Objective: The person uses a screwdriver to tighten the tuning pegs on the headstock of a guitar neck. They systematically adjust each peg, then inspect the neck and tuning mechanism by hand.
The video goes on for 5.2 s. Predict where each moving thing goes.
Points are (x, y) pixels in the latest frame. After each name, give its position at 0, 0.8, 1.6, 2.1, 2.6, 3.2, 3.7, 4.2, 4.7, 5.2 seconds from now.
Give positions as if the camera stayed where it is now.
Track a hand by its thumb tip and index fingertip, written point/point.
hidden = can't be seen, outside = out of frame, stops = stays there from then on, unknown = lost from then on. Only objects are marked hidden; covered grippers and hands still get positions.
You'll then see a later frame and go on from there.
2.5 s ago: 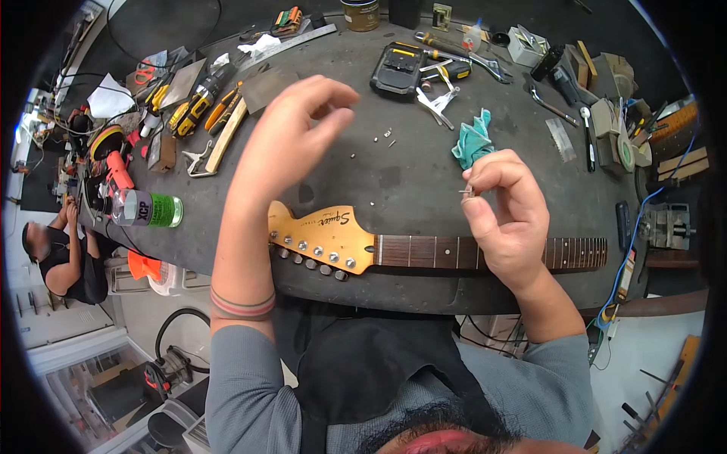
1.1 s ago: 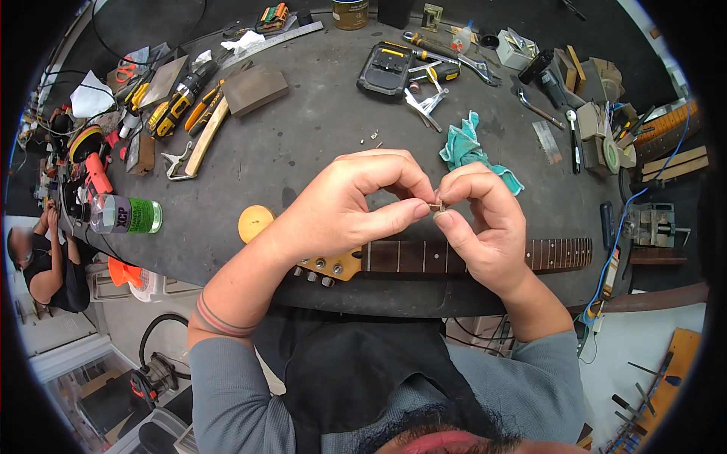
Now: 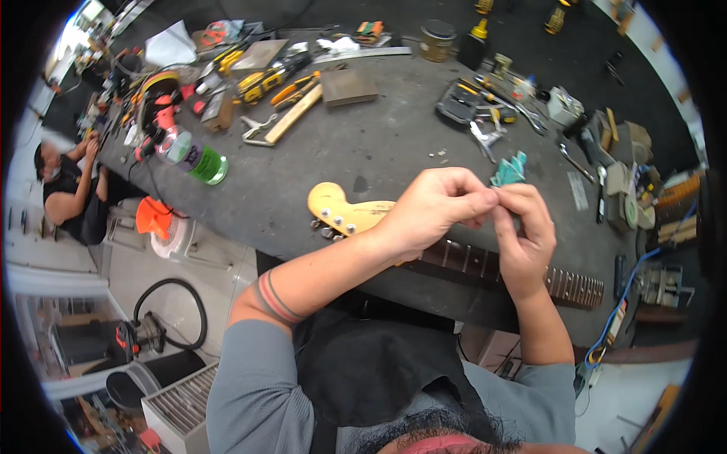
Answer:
small metal string guide with screw: (495, 193) (465, 205) (466, 201) (468, 200) (488, 190) (492, 196) (490, 200) (498, 204) (490, 203) (506, 195)
left hand: (493, 194)/(489, 204) outside outside outside (478, 189)/(505, 176) (477, 202)/(491, 191) (481, 206)/(489, 192) (492, 203)/(485, 206) (489, 202)/(487, 208) (502, 190)/(499, 198)
right hand: (492, 207)/(496, 194) (470, 211)/(472, 202) (472, 209)/(475, 201) (473, 206)/(478, 198) (495, 194)/(486, 189) (491, 201)/(487, 194) (492, 207)/(491, 204) (496, 210)/(503, 203) (493, 207)/(501, 199) (509, 203)/(514, 193)

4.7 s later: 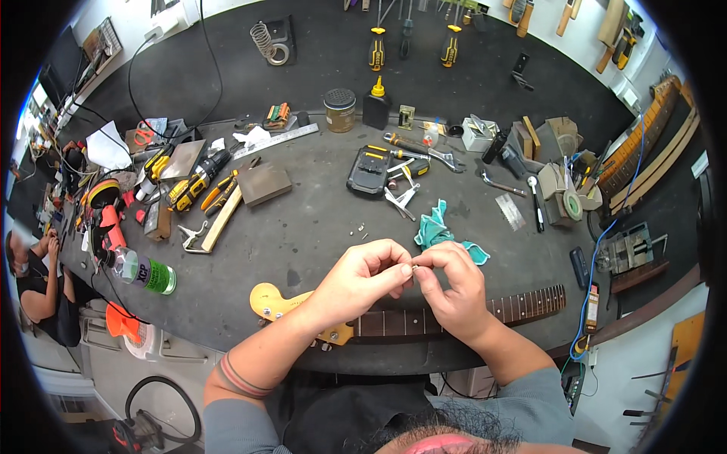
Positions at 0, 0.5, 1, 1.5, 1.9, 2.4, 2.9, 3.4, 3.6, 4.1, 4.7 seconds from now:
yellow and black screwdriver: (450, 45) (450, 45) (442, 36) (405, 64) (347, 117) (227, 263) (272, 272) (285, 286) (289, 282) (284, 299) (311, 296)
small metal string guide with screw: (412, 268) (425, 257) (433, 227) (421, 237) (385, 263) (323, 308) (326, 311) (326, 311) (325, 311) hidden hidden
left hand: (410, 268)/(411, 272) (419, 254)/(419, 260) (455, 53)/(420, 39) (457, 46)/(442, 51) (342, 65)/(338, 57) (193, 231)/(188, 148) (315, 283)/(303, 206) (326, 307)/(323, 242) (333, 304)/(328, 236) (324, 318)/(316, 269) (324, 312)/(306, 249)
right hand: (416, 270)/(421, 262) (429, 264)/(432, 253) (435, 234)/(441, 228) (425, 246)/(429, 240) (391, 270)/(391, 260) (330, 309)/(328, 301) (332, 312)/(333, 303) (339, 315)/(325, 297) (339, 315)/(322, 297) (329, 315)/(323, 300) (328, 311)/(330, 300)

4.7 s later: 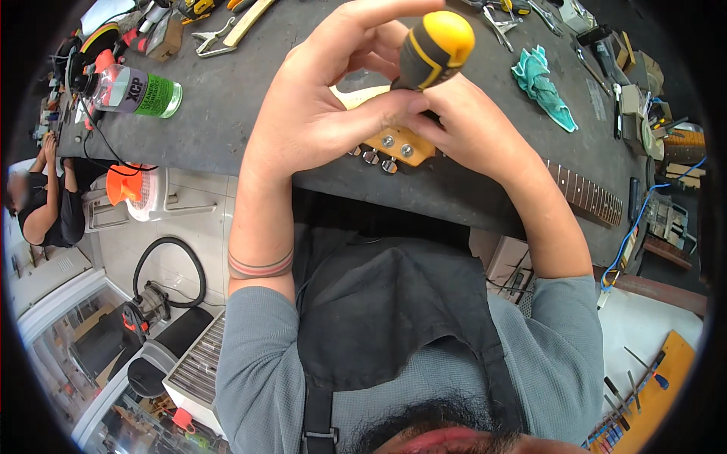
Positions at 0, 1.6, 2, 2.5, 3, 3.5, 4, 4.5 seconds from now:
yellow and black screwdriver: (429, 57) (409, 49) (403, 24) (382, 30) (366, 38) (378, 30) (380, 38) (378, 55)
left hand: (420, 103)/(416, 5) (393, 94)/(402, 59) (389, 94)/(393, 61) (386, 91)/(374, 50) (391, 95)/(379, 69) (383, 95)/(391, 66) (378, 86)/(394, 60) (393, 89)/(370, 55)
right hand: (399, 120)/(404, 106) (408, 54)/(463, 28) (402, 55)/(459, 29) (390, 58)/(444, 27) (372, 74)/(411, 44) (387, 75)/(421, 47) (408, 80)/(435, 52) (410, 81)/(433, 50)

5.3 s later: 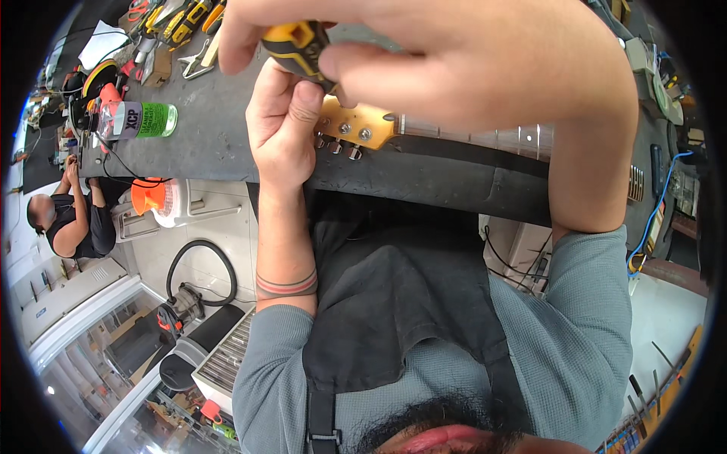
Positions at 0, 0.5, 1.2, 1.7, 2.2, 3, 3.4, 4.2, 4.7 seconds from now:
yellow and black screwdriver: (304, 54) (303, 48) (309, 52) (285, 29) (302, 44) (298, 39) (234, 51) (205, 72) (205, 70)
left hand: (317, 88)/(319, 45) (330, 79)/(306, 41) (312, 80)/(328, 60) (337, 79)/(302, 46) (316, 78)/(321, 53) (328, 88)/(310, 57) (271, 88)/(257, 65) (198, 106)/(216, 74) (197, 106)/(215, 73)
right hand: (336, 66)/(344, 28) (368, 64)/(373, 27) (357, 66)/(356, 31) (294, 60)/(288, 29) (328, 68)/(315, 33) (314, 72)/(291, 40) (330, 26)/outside (369, 94)/(361, 87) (361, 111)/(364, 99)

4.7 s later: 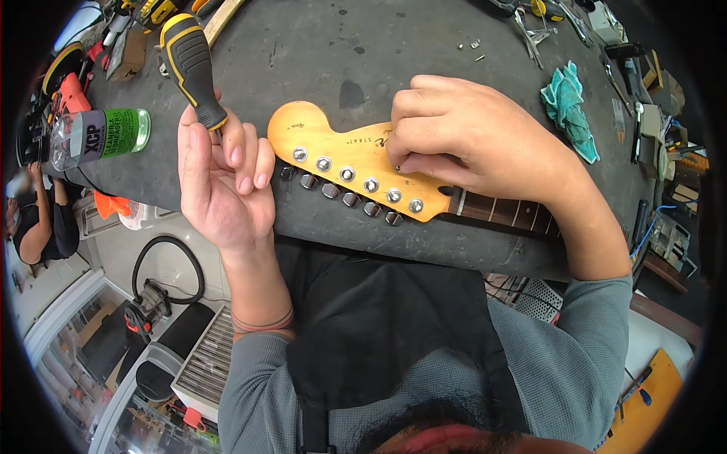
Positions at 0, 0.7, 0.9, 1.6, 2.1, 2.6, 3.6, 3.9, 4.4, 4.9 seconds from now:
yellow and black screwdriver: (195, 77) (197, 77) (204, 75) (217, 64) (223, 59) (220, 75) (221, 81) (220, 86) stops
left hand: (183, 132)/(210, 82) (186, 129)/(210, 82) (187, 125)/(215, 80) (210, 103)/(227, 73) (214, 101)/(231, 72) (209, 107)/(228, 76) (199, 123)/(220, 79) (198, 127)/(218, 80) stops
right hand: (409, 170)/(415, 156) (423, 159)/(420, 150) (424, 163)/(425, 151) (435, 146)/(423, 151) (419, 148)/(431, 140) (419, 113)/(418, 103) (415, 159)/(399, 164) (413, 160)/(399, 158) (419, 157)/(402, 153) (412, 165)/(399, 163)

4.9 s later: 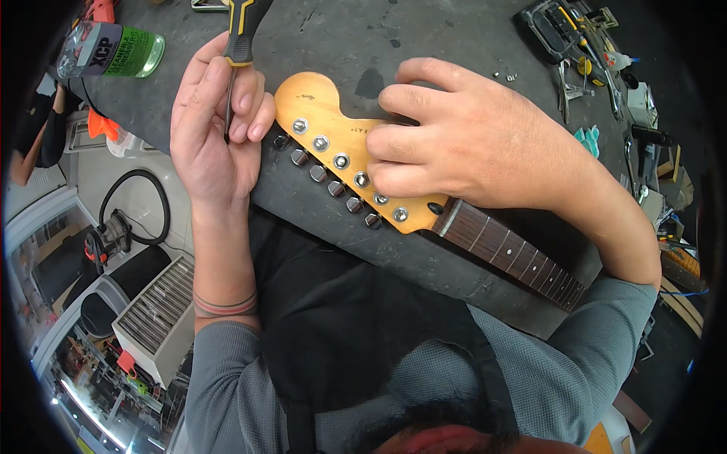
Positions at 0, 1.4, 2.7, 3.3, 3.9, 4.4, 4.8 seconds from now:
yellow and black screwdriver: (242, 34) (243, 31) hidden (243, 28) (240, 23) (192, 19) (185, 22)
right hand: (409, 172)/(398, 167) (414, 179)/(400, 171) (418, 168)/(409, 152) (414, 174)/(398, 162) (423, 170)/(402, 157) (546, 70)/(544, 57) (524, 77)/(522, 69)

